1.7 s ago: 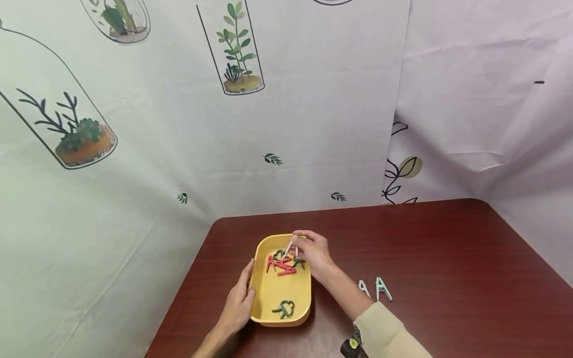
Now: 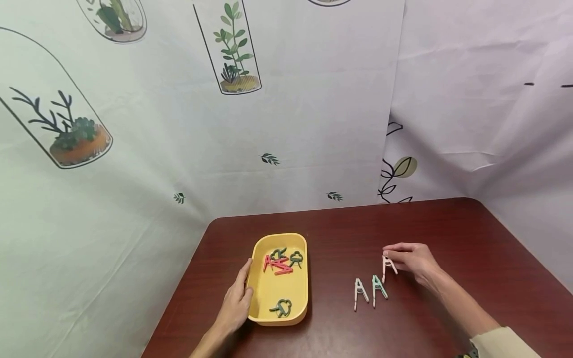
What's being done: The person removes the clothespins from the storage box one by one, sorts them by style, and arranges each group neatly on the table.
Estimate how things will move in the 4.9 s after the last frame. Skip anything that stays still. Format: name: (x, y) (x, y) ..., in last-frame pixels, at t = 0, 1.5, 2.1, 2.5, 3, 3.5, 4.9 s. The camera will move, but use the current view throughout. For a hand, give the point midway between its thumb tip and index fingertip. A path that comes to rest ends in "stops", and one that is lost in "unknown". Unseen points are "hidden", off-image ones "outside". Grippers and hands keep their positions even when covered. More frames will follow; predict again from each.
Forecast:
pale pink clothespin: (388, 266) (399, 286) (393, 287) (403, 290) stops
right hand: (383, 255) (394, 273) (394, 274) (397, 266) (395, 259) (398, 266) (304, 245)

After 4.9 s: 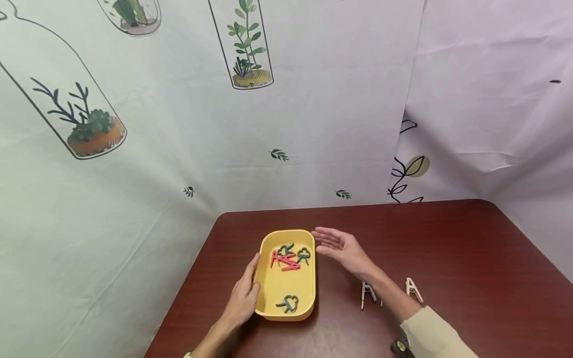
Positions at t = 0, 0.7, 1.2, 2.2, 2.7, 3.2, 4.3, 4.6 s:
dark green flower-shaped clip: (288, 303) (288, 303) (288, 303) (272, 304) (273, 305) (272, 305) (270, 295) (269, 293)
right hand: (313, 242) (281, 273) (277, 285) (267, 290) (263, 299) (265, 307) (261, 295) (259, 291)

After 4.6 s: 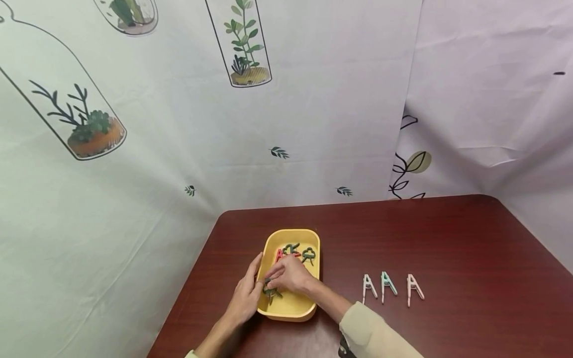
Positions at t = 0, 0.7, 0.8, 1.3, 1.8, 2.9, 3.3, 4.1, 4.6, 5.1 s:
dark green flower-shaped clip: (270, 290) (271, 275) (271, 273) (285, 251) (312, 235) (355, 252) (357, 258) (354, 263) stops
right hand: (261, 288) (262, 269) (264, 266) (278, 245) (308, 228) (350, 243) (351, 249) (351, 255) (350, 255) (351, 242)

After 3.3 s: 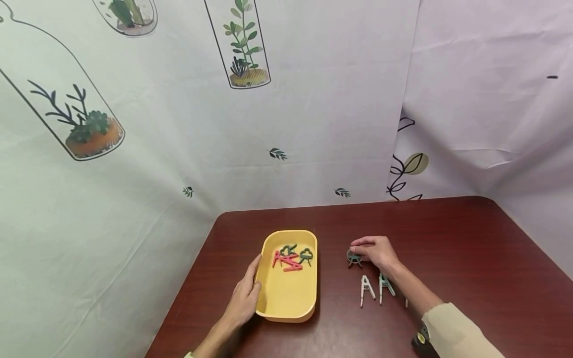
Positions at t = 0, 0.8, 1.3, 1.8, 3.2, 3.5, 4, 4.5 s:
right hand: (349, 250) (349, 256) (348, 256) (349, 243) (295, 248) (293, 248) (291, 246) (285, 247)

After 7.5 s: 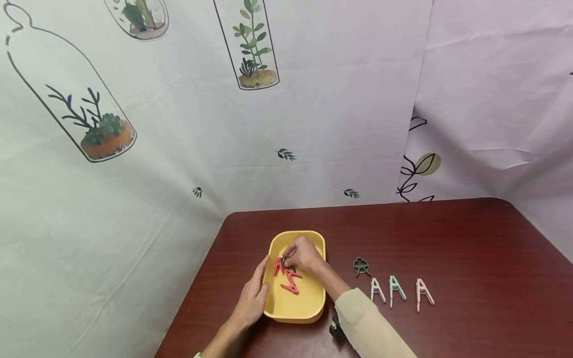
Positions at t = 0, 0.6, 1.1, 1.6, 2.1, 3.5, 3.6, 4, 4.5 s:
dark green flower-shaped clip: (289, 264) (287, 261) (288, 251) (288, 246) (288, 244) (344, 232) (353, 234) (374, 246) (384, 259)
right hand: (280, 265) (279, 257) (280, 246) (280, 240) (280, 240) (342, 226) (351, 228) (371, 239) (380, 252)

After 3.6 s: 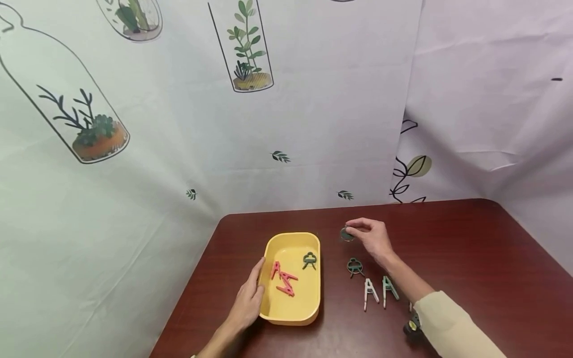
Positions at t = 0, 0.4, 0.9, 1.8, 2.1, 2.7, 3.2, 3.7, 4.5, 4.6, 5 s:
dark green flower-shaped clip: (346, 235) (368, 246) (378, 260) stops
dark green flower-shaped clip: (309, 261) (309, 261) (309, 261) (309, 261) (309, 261) (309, 261) (309, 261) (309, 261) (299, 258) (297, 257) (290, 260)
right hand: (345, 229) (365, 240) (373, 253) (372, 244) (356, 232) (304, 236) (293, 250) (295, 244) (295, 259) (294, 258) (289, 261)

